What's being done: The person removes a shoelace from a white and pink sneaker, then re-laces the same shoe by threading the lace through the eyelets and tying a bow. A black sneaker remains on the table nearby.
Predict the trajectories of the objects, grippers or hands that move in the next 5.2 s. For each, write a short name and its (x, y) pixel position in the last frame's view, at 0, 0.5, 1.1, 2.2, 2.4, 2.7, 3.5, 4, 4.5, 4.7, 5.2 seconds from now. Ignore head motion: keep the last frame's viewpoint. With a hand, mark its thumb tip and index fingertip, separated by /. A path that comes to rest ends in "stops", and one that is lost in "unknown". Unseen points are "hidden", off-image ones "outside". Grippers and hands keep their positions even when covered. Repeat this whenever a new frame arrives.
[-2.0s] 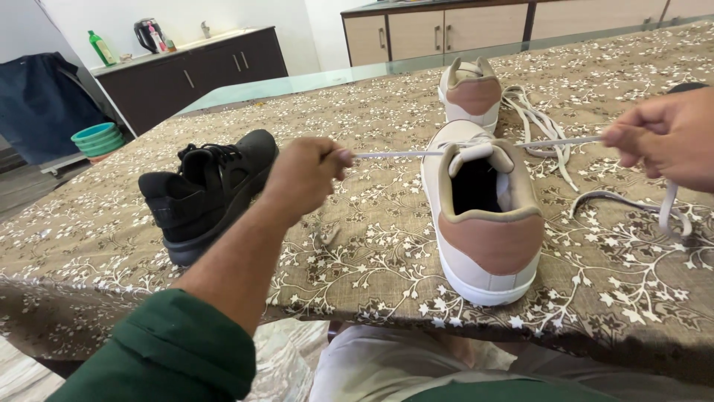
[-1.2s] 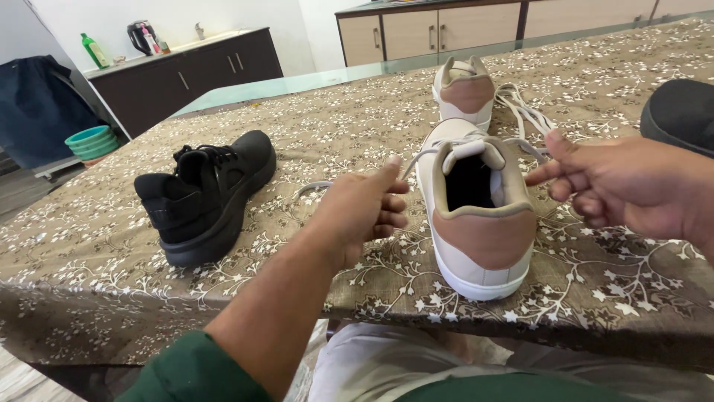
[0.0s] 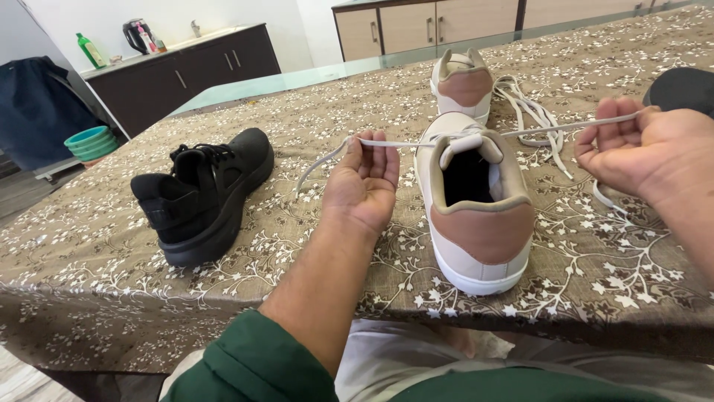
off-white flat shoelace: (460, 134) (460, 135) (467, 112) (474, 105) (471, 104) (467, 120) (463, 133) stops
left hand: (351, 139)/(367, 136) (414, 100)/(420, 96) (472, 113)/(472, 112) (461, 102)/(462, 123) (446, 94)/(449, 119) (361, 102)/(371, 116) (358, 142)/(357, 150) (426, 156)/(421, 161) (426, 118)/(433, 151) (448, 116)/(451, 151) (433, 126)/(427, 148)
right hand: (634, 121)/(624, 112) (535, 82)/(527, 95) (476, 85)/(482, 120) (484, 91)/(478, 65) (510, 63)/(501, 64) (610, 29)/(589, 57) (580, 99)/(592, 112) (509, 138)/(509, 152) (495, 104)/(506, 149) (481, 101)/(492, 151) (492, 116)/(492, 141)

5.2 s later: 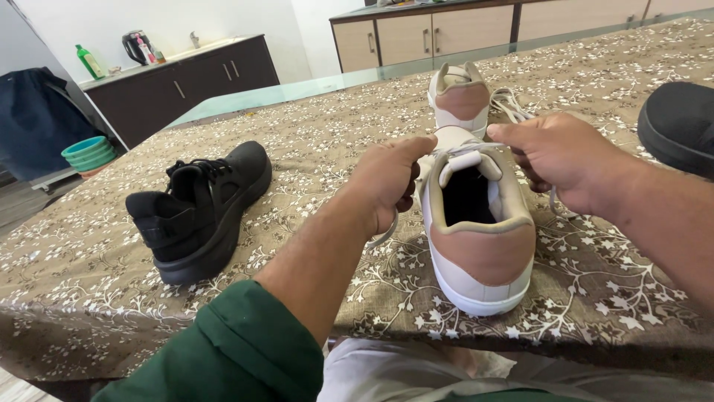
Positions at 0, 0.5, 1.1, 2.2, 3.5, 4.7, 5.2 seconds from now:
left hand: (432, 139)/(426, 160) (381, 155)/(358, 180) (391, 143)/(383, 148) (442, 139)/(442, 165) (329, 149)/(317, 161) (432, 158)/(420, 171) (439, 138)/(429, 182)
right hand: (492, 127)/(492, 153) (547, 121)/(547, 133) (527, 114)/(528, 129) (502, 136)/(508, 158) (609, 98)/(625, 113) (508, 146)/(526, 161) (532, 110)/(518, 118)

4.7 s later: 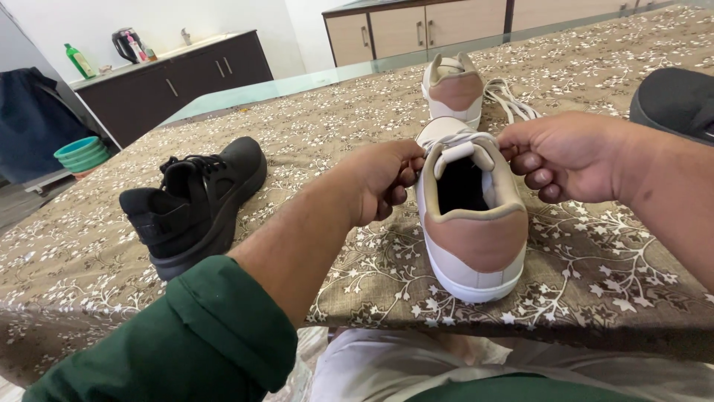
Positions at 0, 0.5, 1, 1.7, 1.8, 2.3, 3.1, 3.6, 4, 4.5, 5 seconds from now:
left hand: (424, 151)/(412, 163) (430, 130)/(421, 174) (422, 136)/(424, 155) (417, 128)/(408, 148) (409, 124)/(404, 167) (374, 97)/(396, 118) (397, 138)/(387, 146) (345, 120)/(352, 152) (275, 86)/(292, 91) (285, 85)/(299, 82) (419, 85)/(429, 85)
right hand: (499, 137)/(517, 152) (522, 101)/(508, 109) (492, 139)/(486, 142) (552, 76)/(561, 121) (571, 55)/(578, 105) (562, 49)/(548, 85) (536, 88)/(535, 87) (562, 137)/(555, 159) (601, 68)/(601, 117) (641, 14)/(617, 55) (526, 47)/(516, 68)

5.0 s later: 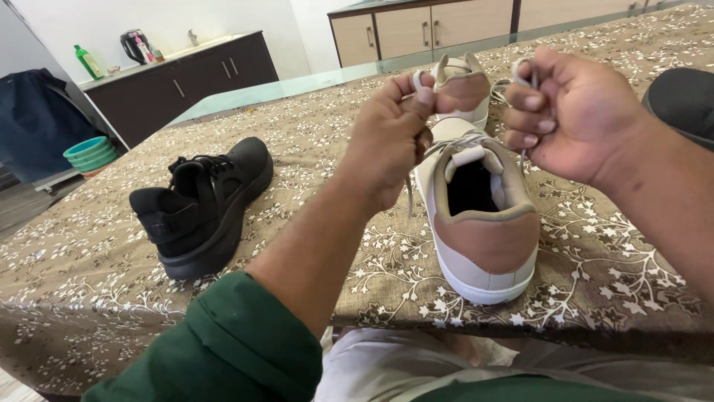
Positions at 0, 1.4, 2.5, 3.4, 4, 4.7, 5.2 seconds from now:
off-white flat shoelace: (464, 138) (474, 118) (469, 114) (459, 141) (458, 141) (459, 138) (448, 142)
left hand: (427, 88)/(436, 88) (472, 100)/(472, 106) (452, 94)/(456, 116) (390, 149)/(395, 163) (392, 189)/(408, 181) (408, 162)/(414, 174) (425, 162)/(409, 200)
right hand: (534, 50)/(524, 72) (486, 91)/(487, 99) (482, 108)/(478, 103) (556, 110)/(547, 112) (537, 87)/(525, 95) (537, 78)/(529, 87) (480, 119)/(474, 124)

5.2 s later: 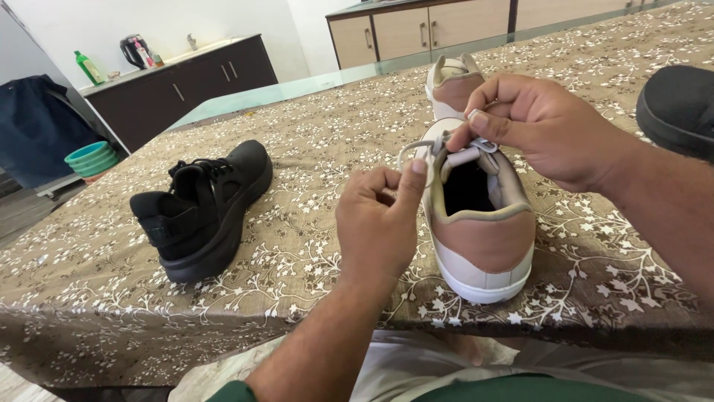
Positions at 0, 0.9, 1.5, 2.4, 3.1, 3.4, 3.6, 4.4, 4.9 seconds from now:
off-white flat shoelace: (444, 142) (457, 137) (465, 130) (469, 140) (466, 134) (466, 133) (469, 129) (458, 133) (461, 140)
left hand: (421, 162)/(406, 201) (433, 108)/(440, 115) (454, 113)/(457, 104) (461, 110)/(460, 120) (451, 110)/(455, 124) (455, 109)/(458, 123) (457, 109)/(462, 121) (434, 123)/(444, 136) (401, 155)/(406, 171)
right hand: (475, 118)/(470, 123) (518, 58)/(504, 70) (467, 93)/(471, 93) (465, 100)/(468, 112) (467, 107)/(461, 123) (473, 100)/(474, 104) (479, 103)/(472, 101) (477, 113)/(470, 121) (521, 115)/(513, 121)

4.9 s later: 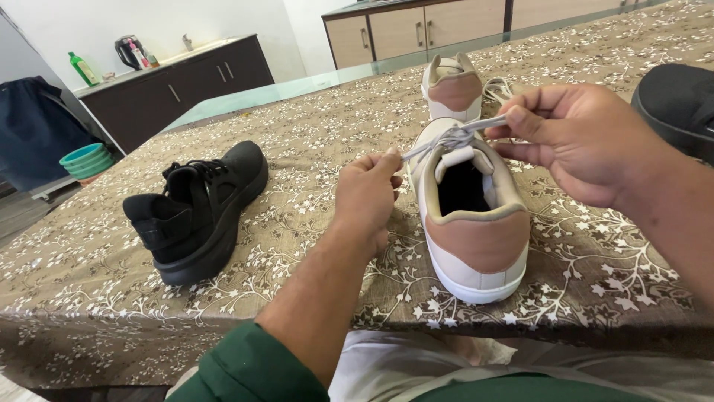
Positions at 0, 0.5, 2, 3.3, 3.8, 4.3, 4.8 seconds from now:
off-white flat shoelace: (455, 136) (456, 141) (463, 130) (458, 125) (447, 126) (455, 125) (451, 119)
left hand: (395, 152)/(401, 168) (396, 167)/(397, 183) (439, 98)/(434, 92) (442, 98)/(447, 115) (435, 100)/(431, 107) (437, 99)/(446, 112) (431, 103)/(443, 121)
right hand: (514, 110)/(506, 116) (549, 136)/(534, 147) (464, 81)/(469, 93) (458, 82)/(461, 92) (448, 118)/(439, 106) (454, 99)/(450, 122) (454, 124)/(446, 96)

